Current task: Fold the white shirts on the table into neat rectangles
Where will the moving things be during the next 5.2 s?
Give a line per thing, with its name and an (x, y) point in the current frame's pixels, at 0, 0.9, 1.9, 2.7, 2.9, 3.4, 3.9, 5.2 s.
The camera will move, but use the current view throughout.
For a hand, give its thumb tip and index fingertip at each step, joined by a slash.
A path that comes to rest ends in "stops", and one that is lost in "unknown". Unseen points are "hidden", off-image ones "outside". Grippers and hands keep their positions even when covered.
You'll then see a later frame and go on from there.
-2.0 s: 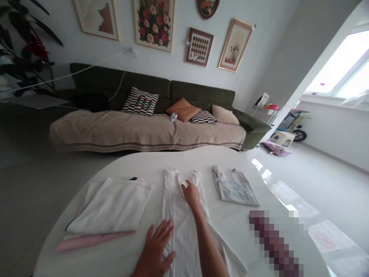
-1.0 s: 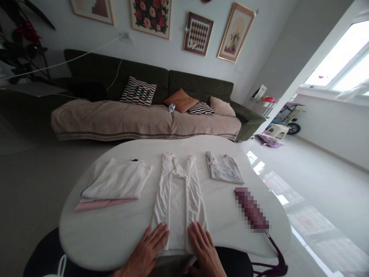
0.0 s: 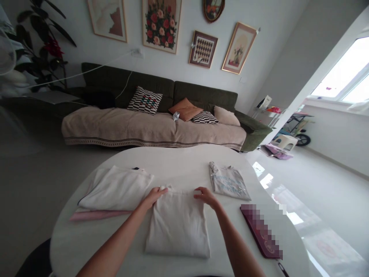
white T-shirt with pink cartoon print: (178, 223) (180, 209) (185, 215) (189, 234) (192, 235) (227, 210) (227, 179) (226, 183)
white number 7 jersey with navy trim: (117, 189) (117, 189) (117, 189) (117, 189) (117, 189) (117, 189) (117, 189) (153, 235)
right hand: (197, 195)/(194, 192) (203, 184)/(202, 182) (161, 252)/(158, 244) (211, 248)/(213, 244) (214, 244)/(212, 240) (248, 206)/(244, 199) (231, 185)/(233, 178) (176, 235)/(177, 223)

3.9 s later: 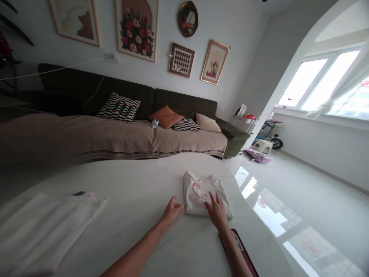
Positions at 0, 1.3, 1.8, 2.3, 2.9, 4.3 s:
white T-shirt with pink cartoon print: (204, 195) (187, 213) stops
white number 7 jersey with navy trim: (46, 231) outside outside hidden (119, 208) outside
left hand: (183, 206)/(177, 196) outside outside unknown
right hand: (207, 203)/(210, 193) outside unknown

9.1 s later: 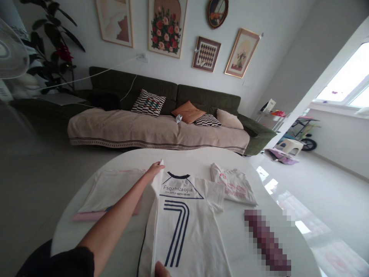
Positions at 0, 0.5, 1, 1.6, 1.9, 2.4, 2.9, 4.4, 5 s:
white number 7 jersey with navy trim: (183, 227) (186, 229) (183, 231) (186, 229) (179, 228) (178, 229) hidden (171, 247) (173, 229)
left hand: (164, 166)/(163, 166) (175, 175)/(175, 174) (174, 196)/(175, 185) (174, 196)/(175, 184) (174, 196)/(174, 184) (170, 198)/(172, 187) (167, 191)/(170, 181) (147, 268)/(156, 256) (161, 198)/(160, 195)

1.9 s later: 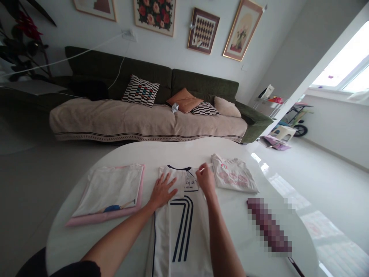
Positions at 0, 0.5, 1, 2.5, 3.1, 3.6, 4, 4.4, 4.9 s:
white number 7 jersey with navy trim: (183, 222) (182, 222) hidden (178, 244) (177, 222) (177, 220) (177, 214) (185, 209) (186, 214)
left hand: (176, 190)/(176, 178) (173, 192)/(174, 181) (169, 186)/(171, 175) (156, 273)/(164, 257) (163, 194)/(162, 190) (156, 196)/(155, 193) (163, 189)/(162, 185) (161, 242)/(172, 232) (172, 201)/(177, 196)
right hand: (198, 172)/(197, 171) (212, 236)/(214, 227) unknown

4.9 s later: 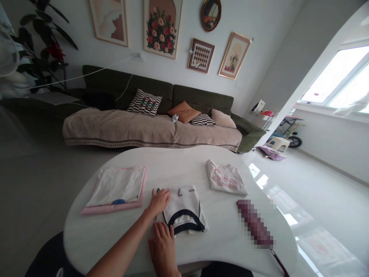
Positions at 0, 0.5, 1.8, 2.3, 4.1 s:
white number 7 jersey with navy trim: (181, 209) (187, 221) (234, 173) (227, 177) (227, 177)
white T-shirt with blue patch: (118, 186) (118, 186) (118, 186) (118, 186) (178, 237)
left hand: (170, 196)/(174, 193) outside/(204, 269) (220, 170)/(214, 164) (158, 190)/(158, 183) (167, 241)/(165, 242)
right hand: (153, 241)/(151, 223) (212, 218)/(209, 210) (249, 176)/(252, 173) (218, 192)/(219, 185) unknown

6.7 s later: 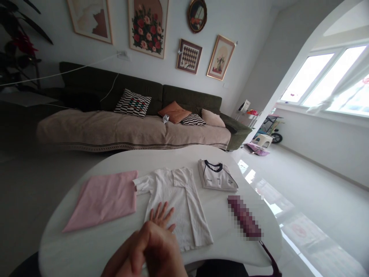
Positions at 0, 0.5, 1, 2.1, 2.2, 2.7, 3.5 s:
white T-shirt with blue patch: (173, 208) (168, 215) (175, 212) (176, 213) (176, 210) (177, 210) (175, 215)
left hand: (172, 223)/(174, 208) (167, 235)/(168, 216) (167, 236)/(168, 215) (167, 235)/(169, 216) (167, 235)/(169, 215) (157, 204)/(158, 195) (134, 175)/(132, 176)

